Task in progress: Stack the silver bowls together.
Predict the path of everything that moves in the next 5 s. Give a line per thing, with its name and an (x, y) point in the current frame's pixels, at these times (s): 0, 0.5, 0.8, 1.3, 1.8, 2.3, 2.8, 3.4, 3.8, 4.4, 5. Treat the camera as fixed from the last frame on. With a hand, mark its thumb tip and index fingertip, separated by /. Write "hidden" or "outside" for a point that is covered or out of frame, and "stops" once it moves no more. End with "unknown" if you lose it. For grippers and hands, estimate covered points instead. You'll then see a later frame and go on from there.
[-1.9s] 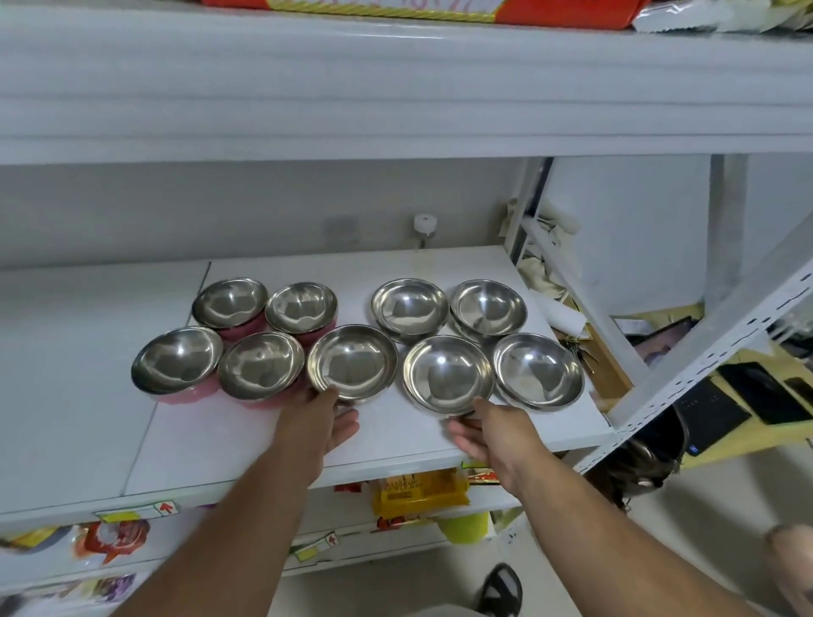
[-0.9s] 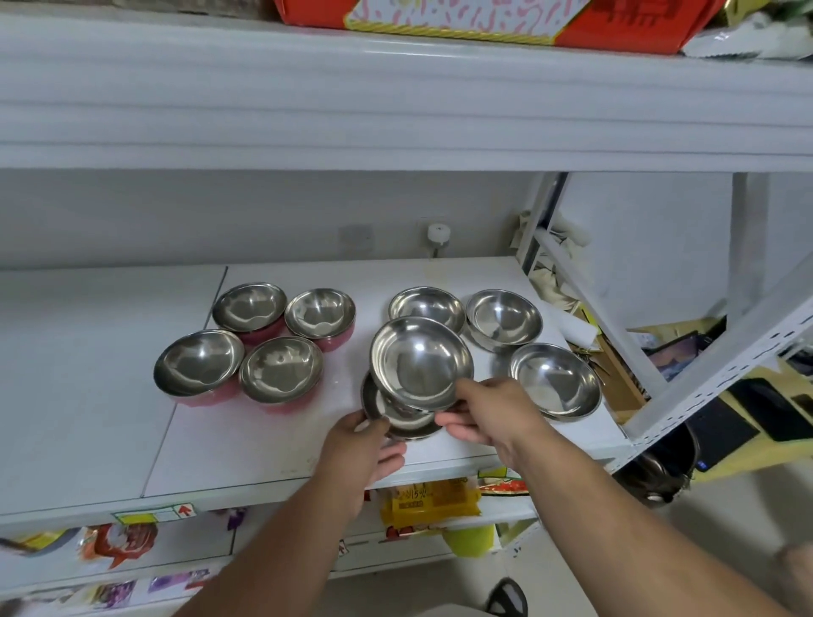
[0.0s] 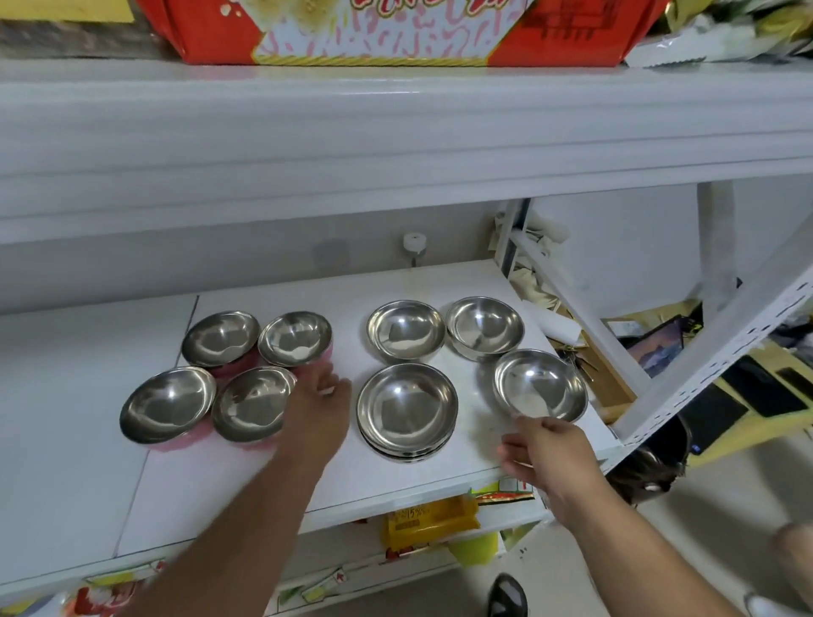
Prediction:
silver bowl: (405, 331) (408, 329) (408, 328) (396, 315) (383, 349) (402, 402) (417, 420) stops
silver bowl: (540, 388) (540, 385) (539, 384) (544, 380) (525, 343) (450, 338) (406, 387) (419, 398) stops
silver bowl: (483, 327) (483, 327) (483, 327) (483, 327) (483, 327) (483, 327) (483, 327) (483, 327) (483, 327) (494, 309) (418, 321)
left hand: (342, 383)/(333, 374) (391, 341)/(378, 367) (394, 342)/(381, 363) (374, 338)/(380, 345) (343, 371)/(350, 372) (360, 408)/(363, 415) (353, 411)/(363, 420) (389, 320)/(391, 313) (465, 301)/(459, 310) (459, 304)/(459, 298) (350, 320)/(373, 316)
right hand: (515, 419)/(510, 430) (553, 405)/(539, 417) (559, 420)/(543, 422) (561, 414)/(548, 414) (544, 376)/(537, 380) (487, 371)/(478, 370) (440, 402)/(442, 404) (509, 360)/(504, 367) (544, 332)/(542, 336) (534, 321)/(521, 321) (482, 328)/(457, 319)

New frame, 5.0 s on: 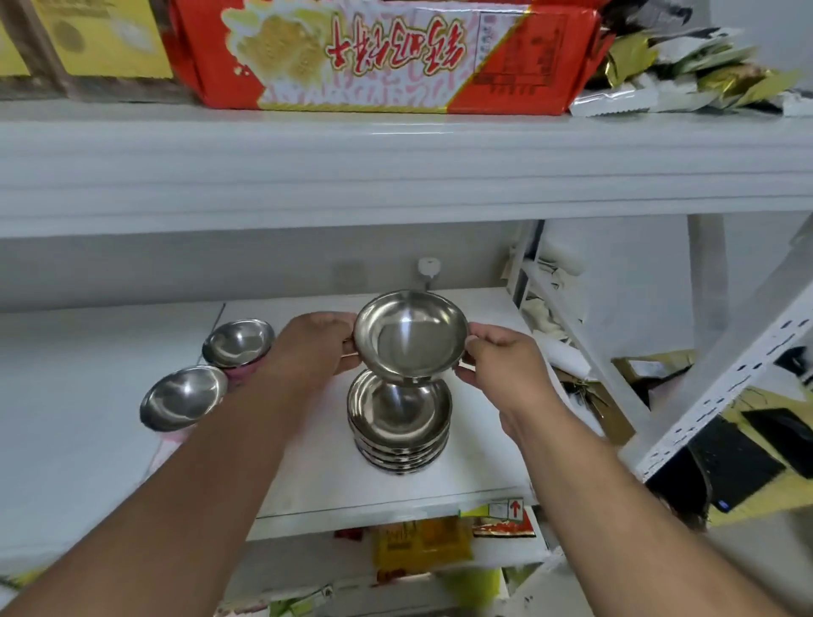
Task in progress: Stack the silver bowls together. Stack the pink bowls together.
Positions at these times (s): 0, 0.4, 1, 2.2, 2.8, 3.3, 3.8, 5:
silver bowl: (410, 335) (387, 398) (398, 362) stops
pink steel-lined bowl: (183, 399) (183, 399) (183, 399) (183, 399) (183, 399) (215, 413) (227, 448) (231, 451)
pink steel-lined bowl: (258, 401) (258, 401) (258, 401) (258, 401) (258, 406) (278, 381) (224, 399) (213, 426)
pink steel-lined bowl: (238, 345) (238, 345) (238, 345) (238, 345) (238, 345) (238, 345) (238, 345) (216, 331)
left hand: (349, 329)/(371, 328) (338, 397)/(353, 407) (349, 413)/(368, 413) (163, 432)/(172, 443) (154, 412)/(169, 413) (187, 424)/(195, 422) (184, 429)/(201, 428) (184, 344)/(194, 345)
right hand: (472, 346)/(447, 335) (458, 404)/(437, 407) (461, 393)/(435, 421) (296, 412)/(292, 417) (276, 434)/(268, 437) (295, 403)/(289, 408) (249, 414)/(242, 424) (305, 367)/(297, 375)

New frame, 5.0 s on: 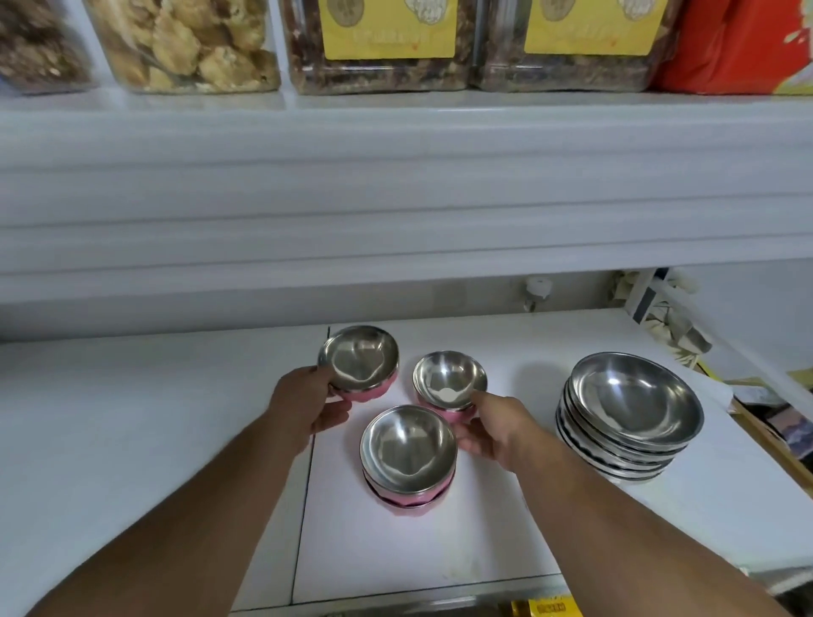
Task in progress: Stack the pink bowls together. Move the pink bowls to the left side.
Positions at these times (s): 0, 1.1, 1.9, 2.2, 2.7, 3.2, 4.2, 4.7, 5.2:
pink steel-lined bowl: (408, 504) (408, 504) (408, 504) (411, 508) (400, 497) (291, 514) (239, 480) (236, 459) (253, 415)
pink steel-lined bowl: (408, 453) (408, 453) (408, 453) (408, 495) (398, 483) (284, 502) (230, 466) (227, 447) (246, 402)
pink steel-lined bowl: (358, 361) (410, 434) (409, 474) (409, 476) (397, 466) (283, 484) (229, 452) (224, 433) (242, 387)
pink steel-lined bowl: (448, 383) (450, 354) (413, 421) (408, 420) (392, 412) (274, 424) (230, 401) (224, 384) (238, 352)
left hand: (337, 377)/(340, 377) (369, 427)/(371, 442) (347, 433)/(364, 447) (354, 436)/(381, 443) (330, 439)/(357, 439) (201, 458)/(242, 461) (165, 439)/(194, 434) (177, 443)/(184, 413) (202, 396)/(213, 382)
right hand: (466, 403)/(457, 413) (490, 374)/(475, 387) (467, 419)/(458, 441) (451, 428)/(422, 449) (432, 420)/(408, 442) (326, 431)/(298, 459) (272, 432)/(256, 451) (259, 428)/(226, 425) (262, 389)/(244, 396)

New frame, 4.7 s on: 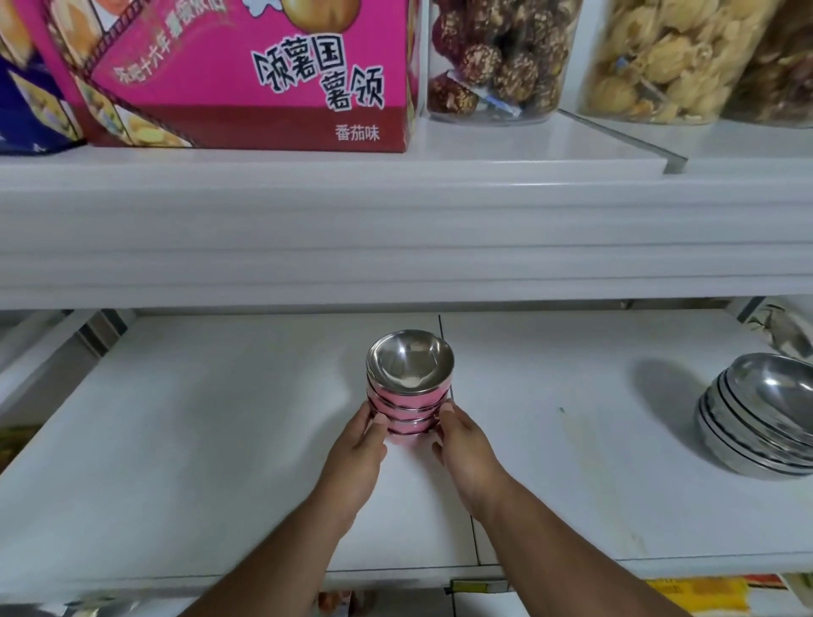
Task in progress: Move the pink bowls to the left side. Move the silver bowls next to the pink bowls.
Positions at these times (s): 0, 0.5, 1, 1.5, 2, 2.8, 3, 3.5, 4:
silver bowl: (746, 463) (746, 463) (746, 463) (746, 463) (746, 463) (746, 463) (746, 463) (754, 469) (688, 521)
silver bowl: (753, 450) (753, 450) (753, 450) (753, 450) (753, 450) (753, 450) (753, 450) (761, 461) (696, 514)
silver bowl: (761, 439) (761, 439) (761, 439) (761, 439) (761, 439) (761, 439) (761, 439) (772, 453) (710, 506)
silver bowl: (769, 427) (769, 427) (769, 427) (769, 427) (769, 427) (769, 427) (769, 427) (780, 443) (718, 497)
silver bowl: (779, 393) (779, 393) (779, 393) (779, 393) (779, 393) (779, 393) (779, 393) (785, 398) (719, 441)
pink steel-lined bowl: (406, 434) (404, 395) stops
pink steel-lined bowl: (408, 422) (404, 382) stops
pink steel-lined bowl: (408, 410) (405, 369) stops
pink steel-lined bowl: (409, 365) (404, 336) stops
left hand: (385, 416)/(390, 389) (382, 375)/(393, 363) (444, 435)/(423, 400) (570, 469)/(531, 427) (683, 532)/(624, 476) outside/(762, 450) (799, 421)/(750, 421) (800, 413)/(777, 409) (752, 482)/(700, 462)
right hand: (442, 407)/(416, 403) (435, 371)/(414, 377) (473, 411)/(477, 392) (594, 457)/(581, 418) (720, 530)/(694, 477) outside outside outside/(812, 418) outside/(746, 455)

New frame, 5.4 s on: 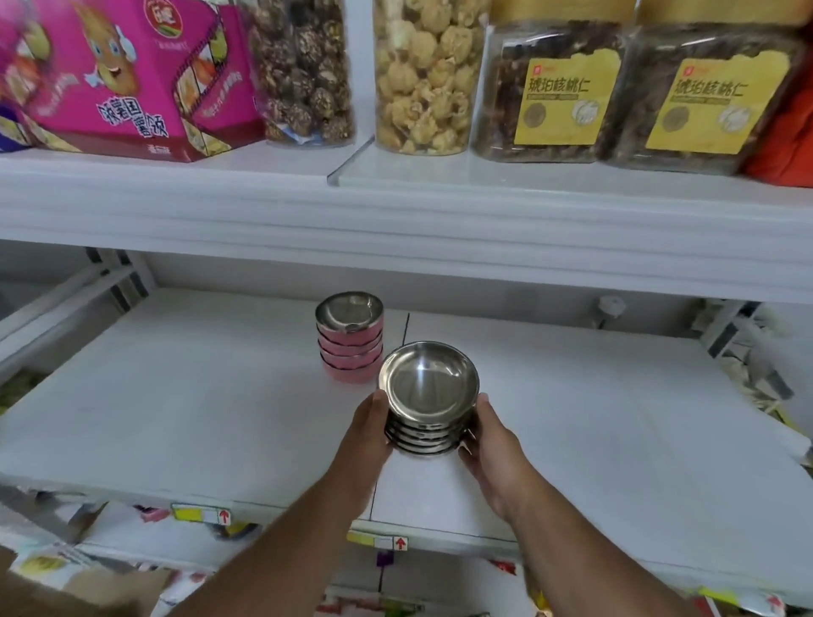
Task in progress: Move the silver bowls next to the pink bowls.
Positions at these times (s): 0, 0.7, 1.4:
silver bowl: (424, 450) (416, 445) (419, 426)
silver bowl: (424, 443) (416, 437) (418, 418)
silver bowl: (426, 435) (417, 429) (418, 411)
silver bowl: (427, 426) (417, 420) (419, 402)
silver bowl: (429, 383) (420, 379) (422, 361)
left hand: (390, 393)/(415, 395) (378, 384)/(394, 380) (384, 384)/(389, 376)
right hand: (479, 395)/(456, 402) (466, 398)/(452, 403) (459, 394)/(448, 392)

